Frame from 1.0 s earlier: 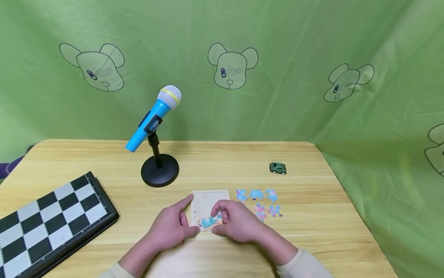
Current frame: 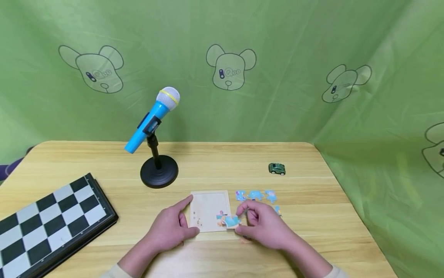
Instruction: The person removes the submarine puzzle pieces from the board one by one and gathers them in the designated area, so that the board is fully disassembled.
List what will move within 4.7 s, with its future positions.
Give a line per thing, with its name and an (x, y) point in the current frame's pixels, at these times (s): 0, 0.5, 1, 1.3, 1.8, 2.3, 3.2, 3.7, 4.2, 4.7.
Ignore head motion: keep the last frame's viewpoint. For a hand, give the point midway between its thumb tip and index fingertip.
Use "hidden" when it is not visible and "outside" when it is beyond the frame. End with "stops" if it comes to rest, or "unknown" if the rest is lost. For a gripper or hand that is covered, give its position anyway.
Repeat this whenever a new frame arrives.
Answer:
blue submarine puzzle piece: (232, 222) (250, 225) (262, 229) (263, 232) stops
right hand: (246, 222) (264, 225) (275, 228) (277, 232) (277, 233) (262, 222) (236, 217) (233, 215) (232, 216) (239, 217)

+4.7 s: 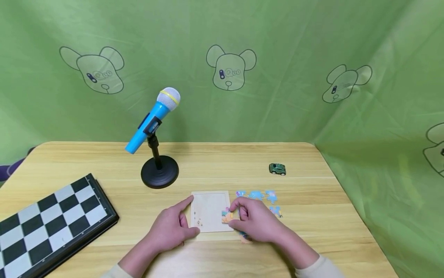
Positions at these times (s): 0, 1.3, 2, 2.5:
orange and teal puzzle piece: (228, 216) (271, 225) (282, 228) (281, 229)
right hand: (239, 217) (283, 224) (292, 228) (292, 229)

